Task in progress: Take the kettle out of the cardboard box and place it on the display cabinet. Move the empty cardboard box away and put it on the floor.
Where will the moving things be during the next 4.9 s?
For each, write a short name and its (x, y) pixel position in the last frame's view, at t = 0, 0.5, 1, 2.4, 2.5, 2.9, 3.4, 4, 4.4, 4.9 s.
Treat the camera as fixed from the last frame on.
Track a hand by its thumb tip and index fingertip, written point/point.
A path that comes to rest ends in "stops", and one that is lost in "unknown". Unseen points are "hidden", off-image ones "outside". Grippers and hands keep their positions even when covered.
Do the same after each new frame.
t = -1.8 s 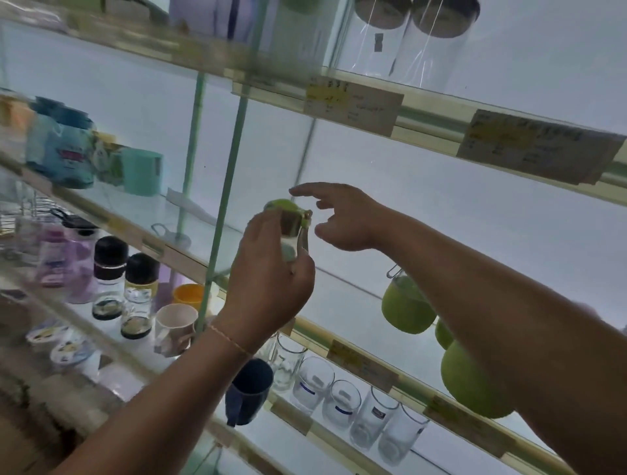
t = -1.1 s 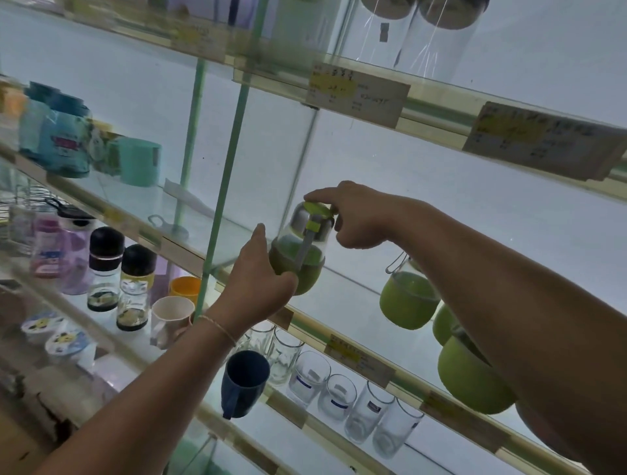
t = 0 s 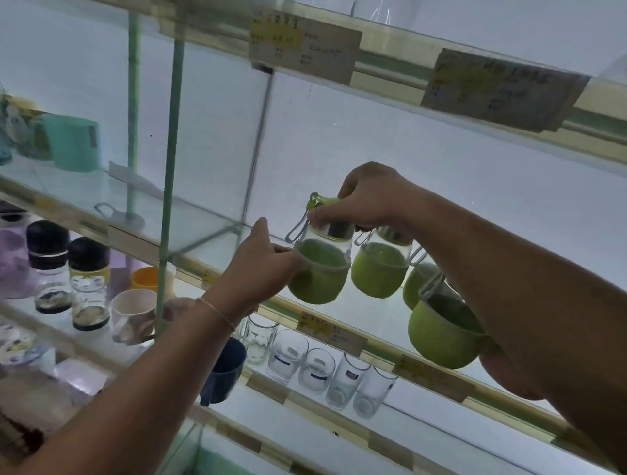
glass bottle with green sleeve and lid: (322, 255) (354, 267) (371, 275) (368, 276) (369, 274) (353, 264) (353, 264) hidden hidden hidden
left hand: (306, 263)/(270, 216) (348, 274)/(309, 228) (375, 287)/(331, 238) (383, 303)/(338, 240) (384, 307)/(337, 241) (558, 322)/(524, 259) outside unknown
right hand: (309, 215)/(341, 216) (353, 235)/(383, 234) (382, 247)/(405, 244) (392, 238)/(407, 228) (413, 225)/(420, 216) (575, 243)/(559, 218) outside unknown

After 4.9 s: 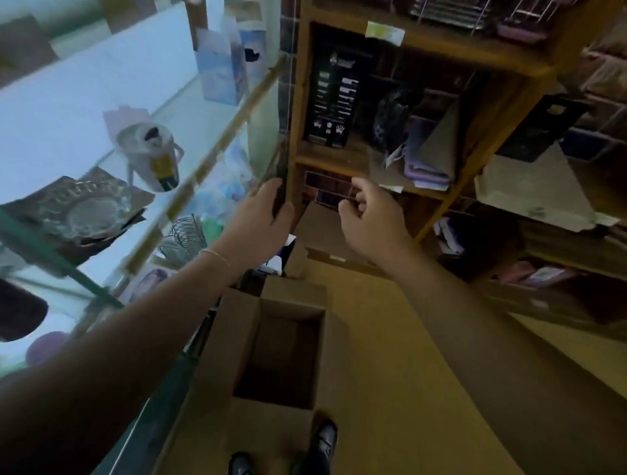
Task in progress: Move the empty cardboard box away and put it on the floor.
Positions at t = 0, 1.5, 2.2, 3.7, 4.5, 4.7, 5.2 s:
brown cardboard box: (276, 364) (276, 364) (281, 334) (278, 342) (301, 351) stops
left hand: (290, 201)/(282, 182) (258, 386)/(254, 380) (263, 334)/(262, 334) (229, 332)/(214, 319) (281, 350)/(278, 353) (281, 349)/(280, 354) (269, 342)/(269, 348)
right hand: (340, 197)/(352, 174) (301, 404)/(310, 390) (310, 343)/(314, 351) (270, 355)/(270, 338) (326, 357)/(349, 363) (329, 358)/(351, 367) (343, 357)/(352, 366)

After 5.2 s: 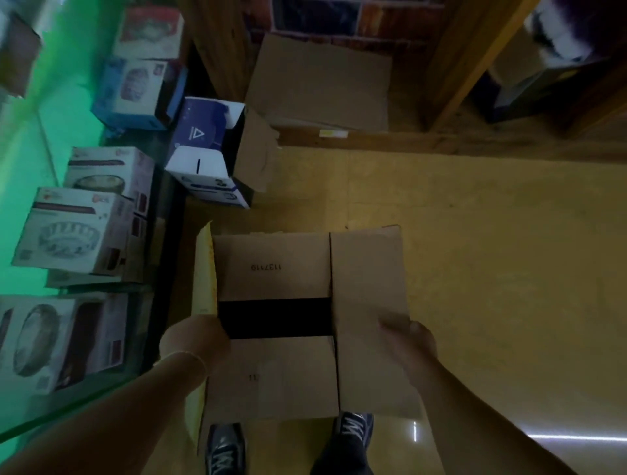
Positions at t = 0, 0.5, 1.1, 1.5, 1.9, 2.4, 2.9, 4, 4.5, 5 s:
brown cardboard box: (286, 323) (365, 340) hidden hidden hidden hidden hidden hidden hidden hidden
left hand: (211, 332)/(217, 339) (182, 283)/(176, 287) unknown
right hand: (370, 321)/(390, 328) outside unknown

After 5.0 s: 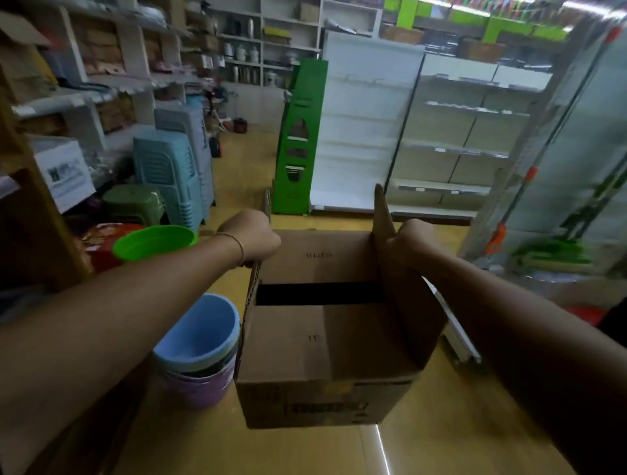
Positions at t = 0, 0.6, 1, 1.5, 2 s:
brown cardboard box: (328, 323) (328, 236) (310, 246) (297, 301) (290, 330)
left hand: (266, 238)/(262, 252) (289, 206)/(287, 212) (288, 230)/(286, 231) (283, 293)/(282, 296) (287, 328)/(283, 332)
right hand: (388, 241)/(394, 249) (360, 206)/(360, 208) (335, 233)/(336, 237) (317, 296)/(316, 298) (293, 327)/(299, 328)

